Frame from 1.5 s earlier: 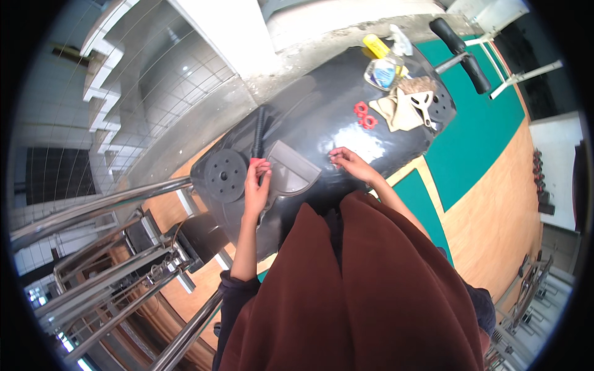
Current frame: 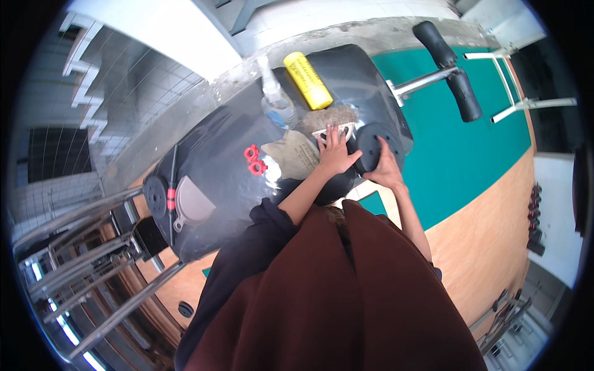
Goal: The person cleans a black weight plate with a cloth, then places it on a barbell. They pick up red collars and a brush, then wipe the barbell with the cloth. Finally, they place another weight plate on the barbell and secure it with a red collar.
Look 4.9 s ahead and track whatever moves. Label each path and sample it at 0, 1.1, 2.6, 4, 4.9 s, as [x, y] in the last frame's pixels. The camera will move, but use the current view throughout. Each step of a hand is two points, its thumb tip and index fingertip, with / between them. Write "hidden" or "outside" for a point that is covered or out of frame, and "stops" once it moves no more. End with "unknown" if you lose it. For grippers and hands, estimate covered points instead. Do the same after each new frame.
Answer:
large black weight plate: [379, 148] [194, 203] [222, 177] [210, 187] [219, 178]
white hand brush: [331, 125] [321, 140] [345, 128] [216, 194] [286, 180]
left hand: [359, 154]/[341, 132] [200, 197]/[211, 189] [238, 185]/[210, 169] [212, 213]/[206, 199] [208, 164]/[223, 161]
right hand: [365, 175]/[380, 137] [217, 214]/[212, 174] [351, 154]/[359, 147] [220, 183]/[223, 175] [294, 175]/[286, 163]

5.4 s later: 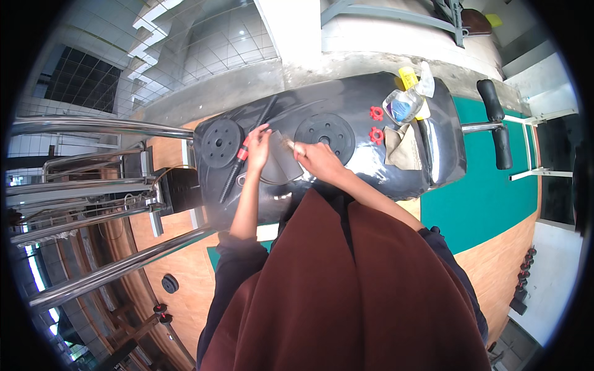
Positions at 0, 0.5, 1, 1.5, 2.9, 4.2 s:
white hand brush: [301, 156] [301, 164] [449, 158] [443, 153] stops
clear spray bottle: [407, 100] [407, 100] [407, 100] [407, 100] [373, 167] [417, 97]
left hand: [269, 133]/[266, 127] [259, 158]/[256, 151] [316, 161]/[287, 142] [326, 163]/[287, 139] [323, 169]/[295, 139] [320, 168]/[294, 140]
right hand: [307, 151]/[305, 147] [303, 155]/[299, 154] [459, 166]/[458, 161] [455, 159]/[462, 171] [348, 149]/[351, 148] [419, 75]/[430, 72]

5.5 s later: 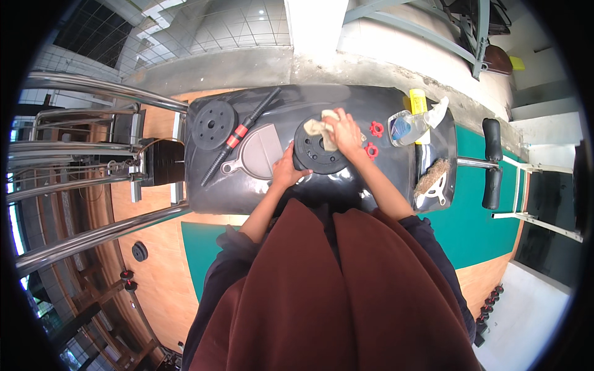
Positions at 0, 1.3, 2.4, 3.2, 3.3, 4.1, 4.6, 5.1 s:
large black weight plate: [322, 145] [326, 142] [324, 141] [324, 141] [324, 140] [323, 138] [330, 152] [324, 158]
beige cloth: [324, 129] [308, 155] [341, 146] [330, 160] [322, 166] [386, 165] [347, 153] [333, 160]
left hand: [311, 174]/[289, 142] [312, 176]/[280, 141] [311, 174]/[286, 138] [311, 172]/[289, 137] [309, 172]/[288, 137] [328, 172]/[337, 131] [338, 161]/[334, 133] [323, 129]/[335, 138]
right hand: [329, 135]/[322, 124] [314, 155]/[305, 151] [346, 151]/[340, 140] [335, 172]/[331, 157] [326, 176]/[322, 163] [391, 158]/[393, 148] [348, 149]/[345, 137] [336, 178]/[330, 164]

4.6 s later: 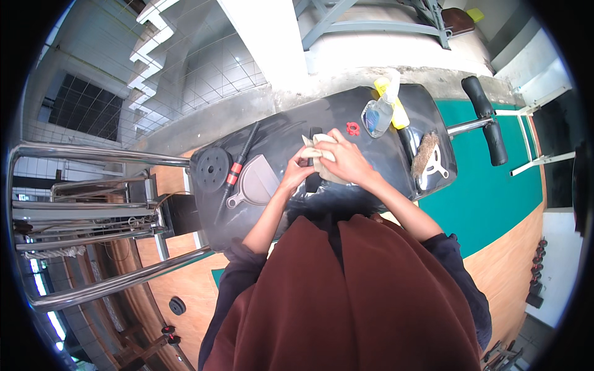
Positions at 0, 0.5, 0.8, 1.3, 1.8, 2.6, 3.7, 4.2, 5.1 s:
large black weight plate: [314, 162] [310, 169] [304, 163] [298, 128] [318, 184] [296, 167] [271, 142] [273, 142] [268, 142]
clear spray bottle: [380, 111] [380, 111] [380, 111] [380, 111] [380, 111] [380, 111] [381, 110] [358, 158] [375, 179]
beige cloth: [324, 157] [313, 166] [337, 181] [351, 139] [293, 141] [319, 127] [329, 161] stops
left hand: [322, 167]/[313, 145] [299, 144]/[314, 149] [280, 138]/[295, 144] [248, 133]/[278, 111] [287, 164]/[321, 166] [261, 159]/[285, 145] [220, 171]/[238, 135] [226, 169]/[247, 138] [221, 170]/[240, 139]
right hand: [324, 152]/[319, 144] [322, 182]/[311, 171] [334, 191]/[327, 178] [352, 141]/[354, 128] [304, 141]/[300, 129] [309, 113]/[303, 115] [387, 91]/[398, 87] [359, 167]/[342, 150] [375, 175]/[359, 168]

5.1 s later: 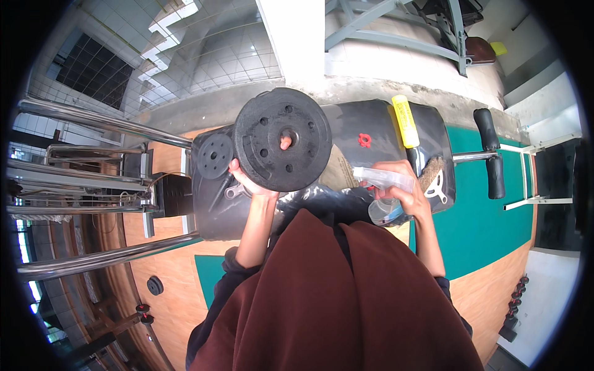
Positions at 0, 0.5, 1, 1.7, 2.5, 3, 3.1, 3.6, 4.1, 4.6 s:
large black weight plate: [283, 140] [275, 146] [274, 149] [285, 150] [288, 144] [284, 151] [292, 156] [307, 175] [276, 169] [252, 195]
clear spray bottle: [386, 197] [398, 149] stops
beige cloth: [339, 171] [339, 171] [339, 171] [276, 174] [296, 184] [316, 179] [333, 146] [340, 144] [391, 185] [344, 161]
left hand: [230, 160]/[254, 132] [220, 168]/[243, 136] [222, 167]/[243, 140] [233, 167]/[260, 144] [234, 162]/[263, 133] [231, 172]/[261, 139] [239, 176]/[271, 144] [259, 192]/[290, 161] [223, 200]/[246, 170] [208, 219]/[222, 194]
right hand: [387, 193]/[371, 183] [405, 132]/[404, 120] [390, 153]/[423, 148] [283, 170]/[282, 159] [298, 179]/[298, 166] [320, 174]/[321, 162] [332, 140]/[335, 130] [337, 138]/[344, 131] [390, 183]/[393, 175] [343, 164]/[349, 146]

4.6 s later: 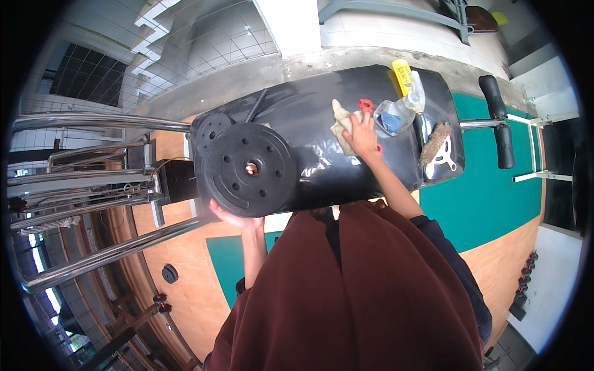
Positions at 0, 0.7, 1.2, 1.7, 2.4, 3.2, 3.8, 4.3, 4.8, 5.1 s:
large black weight plate: [251, 170] [195, 188] [210, 172] [277, 148] hidden hidden hidden hidden hidden [287, 182]
white hand brush: [439, 148] [439, 148] [439, 148] [439, 148] [439, 148] [438, 150] [458, 124] [430, 99] [435, 100] [435, 100]
gray dustpan: hidden [267, 152] [298, 152] [388, 172] [436, 104] stops
left hand: [208, 199]/[221, 172] [164, 213]/[174, 191] [173, 189]/[186, 171] [225, 150]/[250, 133] unknown
right hand: [345, 132]/[350, 114] [265, 172]/[263, 175] [307, 173]/[302, 175] [396, 194]/[387, 195] [447, 115]/[442, 120] [441, 149]/[446, 144] [452, 146]/[454, 139] [417, 109]/[424, 113] [427, 126]/[438, 122] [397, 156]/[399, 149]

